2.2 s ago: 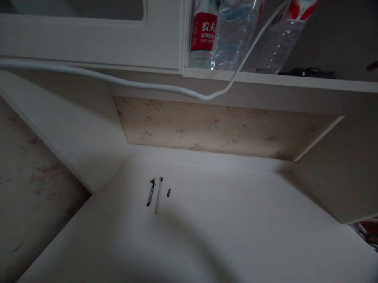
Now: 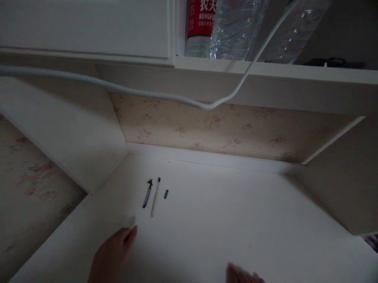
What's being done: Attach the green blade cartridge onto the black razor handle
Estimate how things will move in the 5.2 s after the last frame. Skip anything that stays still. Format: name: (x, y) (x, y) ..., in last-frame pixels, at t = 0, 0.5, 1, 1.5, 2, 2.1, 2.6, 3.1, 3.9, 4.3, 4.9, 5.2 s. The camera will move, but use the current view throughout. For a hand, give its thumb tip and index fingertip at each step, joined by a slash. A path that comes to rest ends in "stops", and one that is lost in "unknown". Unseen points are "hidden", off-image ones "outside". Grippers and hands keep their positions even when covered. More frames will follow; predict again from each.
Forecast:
black razor handle: (147, 196) (148, 193) (148, 195) (188, 232) (203, 248) (200, 253) (196, 255) (193, 253) (199, 204) (196, 202) stops
green blade cartridge: (149, 181) (150, 181) (149, 180) (192, 211) (196, 221) (194, 225) (191, 229) (185, 221) (175, 238) (172, 234) stops
left hand: (134, 233)/(133, 241) (152, 198)/(144, 203) (147, 201)/(145, 208) (184, 247)/(186, 259) (178, 231)/(189, 231) (180, 230)/(192, 224) (186, 229)/(195, 226) (180, 224)/(189, 221) (179, 248)/(173, 228) (177, 244)/(171, 225) (175, 243)/(169, 226) (173, 243)/(168, 226)

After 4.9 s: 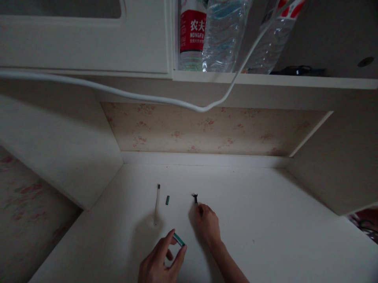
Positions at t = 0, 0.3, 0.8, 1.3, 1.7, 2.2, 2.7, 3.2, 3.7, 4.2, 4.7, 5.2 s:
green blade cartridge: (179, 240) (178, 239) (175, 236) (183, 237) (185, 239) (192, 248) (186, 237) stops
left hand: (183, 248)/(176, 232) (181, 248)/(174, 231) (179, 242)/(172, 226) (185, 245)/(179, 228) (188, 248)/(183, 231) (183, 251)/(190, 244) (177, 244)/(183, 235) (179, 244)/(184, 236) (179, 245)/(183, 237) stops
right hand: (200, 208)/(197, 208) (199, 207)/(196, 208) (198, 207)/(196, 208) (185, 229)/(185, 241) (188, 232)/(187, 244) (192, 241)/(193, 250) (206, 233)/(206, 247) (203, 237)/(202, 249) stops

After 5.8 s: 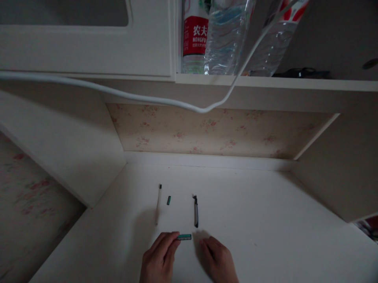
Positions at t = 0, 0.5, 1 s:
green blade cartridge: (184, 237) (176, 239) (162, 238)
left hand: (176, 241)/(181, 236) (168, 245)/(172, 237) (156, 247)/(159, 241)
right hand: (202, 241)/(201, 253) (174, 227)/(169, 220) (160, 218)/(157, 212)

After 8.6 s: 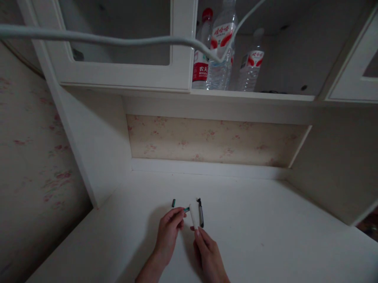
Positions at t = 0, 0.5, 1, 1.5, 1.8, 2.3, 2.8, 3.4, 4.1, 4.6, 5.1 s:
white toothbrush with dark bristles: (194, 224) (193, 224) (190, 229) (196, 224) (197, 223) (192, 225) (191, 227) (193, 225) (193, 226) (188, 229) (192, 226)
right hand: (195, 231)/(187, 236) (194, 230)/(187, 235) (192, 234)/(185, 238) (196, 231)/(189, 236) (196, 230)/(190, 236) (194, 233)/(189, 243) (193, 233)/(187, 242) (196, 230)/(189, 238) (195, 231)/(189, 241) (192, 235)/(188, 247) (195, 232)/(190, 243)

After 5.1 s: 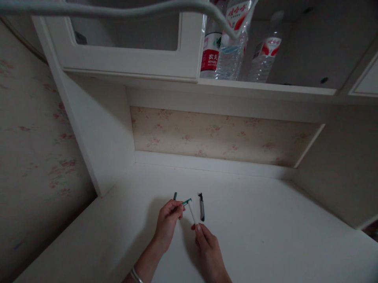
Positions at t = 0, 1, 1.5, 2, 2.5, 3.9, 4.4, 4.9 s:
white toothbrush with dark bristles: (194, 219) (194, 219) (190, 222) (194, 219) (190, 221) (198, 217) (241, 209) (254, 212)
right hand: (197, 225)/(191, 235) (197, 225)/(191, 234) (195, 227)/(190, 237) (196, 226)/(190, 235) (194, 227)/(188, 237) (197, 224)/(191, 228) (243, 214)/(239, 211) (258, 219)/(255, 216)

